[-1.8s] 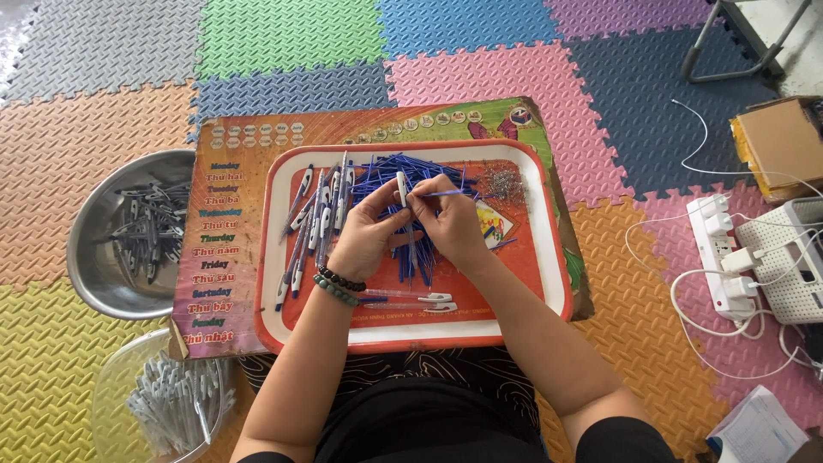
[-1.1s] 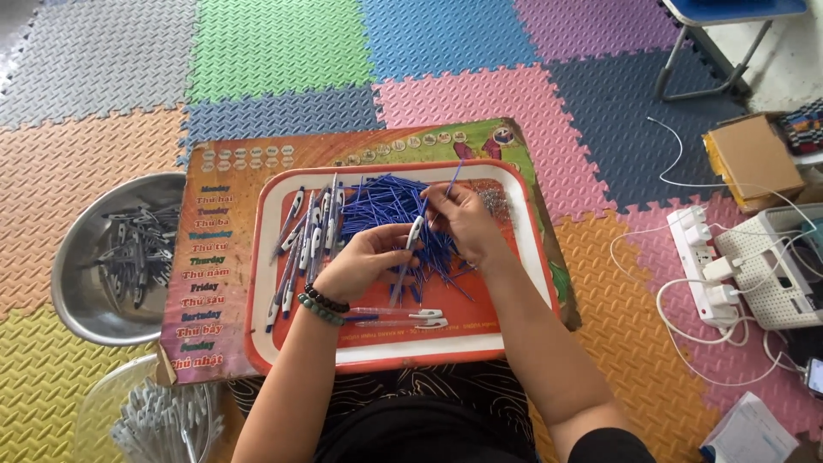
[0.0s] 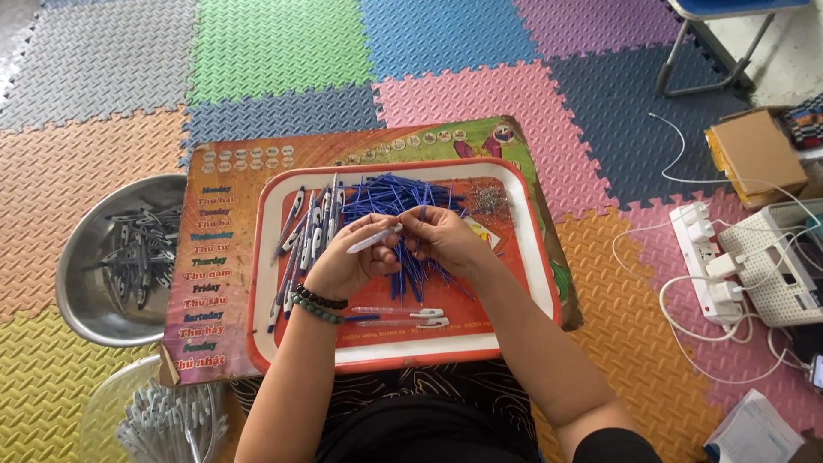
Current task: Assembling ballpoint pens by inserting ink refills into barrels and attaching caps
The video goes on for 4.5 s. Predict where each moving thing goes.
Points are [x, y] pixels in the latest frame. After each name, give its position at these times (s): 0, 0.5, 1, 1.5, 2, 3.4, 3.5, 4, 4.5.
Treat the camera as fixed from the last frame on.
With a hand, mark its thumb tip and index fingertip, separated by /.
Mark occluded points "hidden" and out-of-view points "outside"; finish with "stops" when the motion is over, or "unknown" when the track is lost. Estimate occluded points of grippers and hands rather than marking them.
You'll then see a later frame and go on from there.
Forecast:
clear pen with white clip: [374, 239] [368, 254] [362, 254] [397, 287] [392, 296] stops
clear pen with white clip: hidden hidden hidden hidden hidden [323, 224] [317, 218] [402, 231] [400, 232]
blue ink refill: [424, 206] [429, 205] [457, 185] [512, 159] [443, 186] [475, 177] [462, 188] [464, 189] [444, 208]
left hand: [380, 223]/[392, 220] [380, 227]/[395, 213] [379, 226]/[392, 209] [411, 291]/[413, 285] [386, 266]/[390, 259] [327, 219]/[315, 212] [325, 215]/[317, 201] [393, 221]/[394, 192] [390, 227]/[394, 202]
right hand: [406, 215]/[405, 219] [417, 206]/[403, 210] [446, 188]/[434, 192] [512, 169]/[502, 178] [441, 194]/[434, 198] [453, 181]/[439, 195] [441, 192]/[435, 194] [430, 198]/[432, 194] [407, 220]/[414, 213]

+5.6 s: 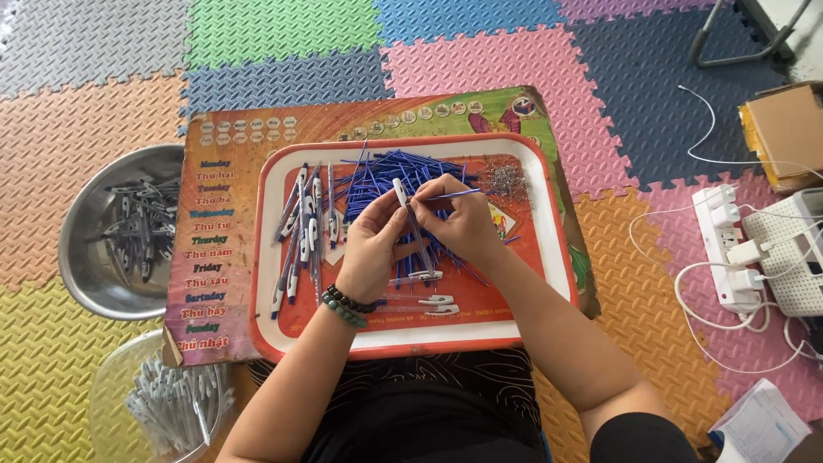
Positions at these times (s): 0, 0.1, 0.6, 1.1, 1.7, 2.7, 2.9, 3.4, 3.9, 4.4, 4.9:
clear pen with white clip: [410, 219] [409, 219] [415, 234] [408, 257] [392, 228] [368, 235] [372, 236] [397, 267] [396, 284] stops
clear pen with white clip: hidden hidden hidden hidden hidden hidden hidden hidden hidden [317, 181] [402, 222]
blue ink refill: [447, 195] [447, 192] [457, 166] [508, 149] [427, 191] [438, 177] [439, 188] [531, 135] [517, 137] [511, 153] [459, 184]
left hand: [400, 210]/[399, 189] [400, 212]/[398, 191] [407, 225]/[414, 203] [406, 239]/[418, 211] [388, 216]/[401, 201] [376, 212]/[395, 203] [380, 214]/[396, 204] [407, 273]/[410, 258] [334, 217]/[328, 213] [320, 192]/[305, 188] [387, 204]/[387, 182]
right hand: [414, 206]/[417, 200] [413, 207]/[417, 201] [428, 183]/[426, 185] [473, 148]/[465, 161] [423, 186]/[407, 201] [431, 188]/[422, 188] [425, 199]/[424, 191] [502, 158]/[506, 156] [483, 161]/[492, 165] [470, 163]/[477, 161] [416, 196]/[423, 188]

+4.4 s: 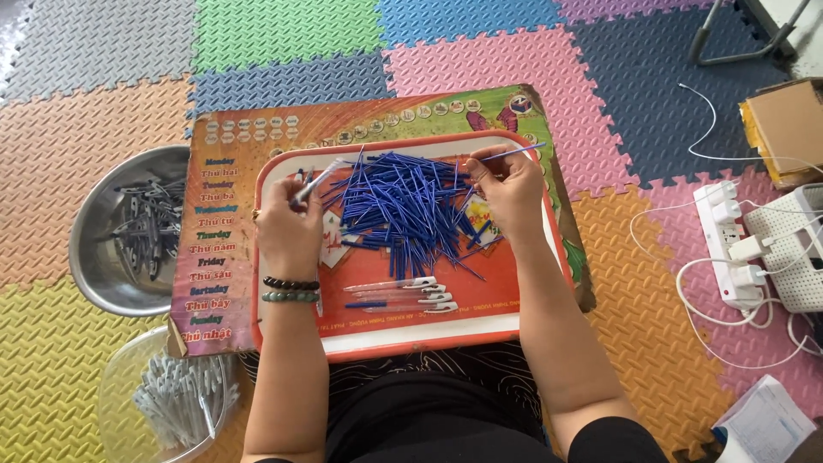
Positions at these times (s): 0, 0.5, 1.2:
clear pen with white clip: [315, 183] [399, 223] [402, 221]
blue ink refill: [507, 153] [455, 184] [449, 195]
left hand: [318, 193]/[303, 189] [384, 204]/[385, 183] [397, 215]/[398, 183]
right hand: [466, 163]/[473, 161] [412, 196]/[420, 188] [403, 205]/[414, 201]

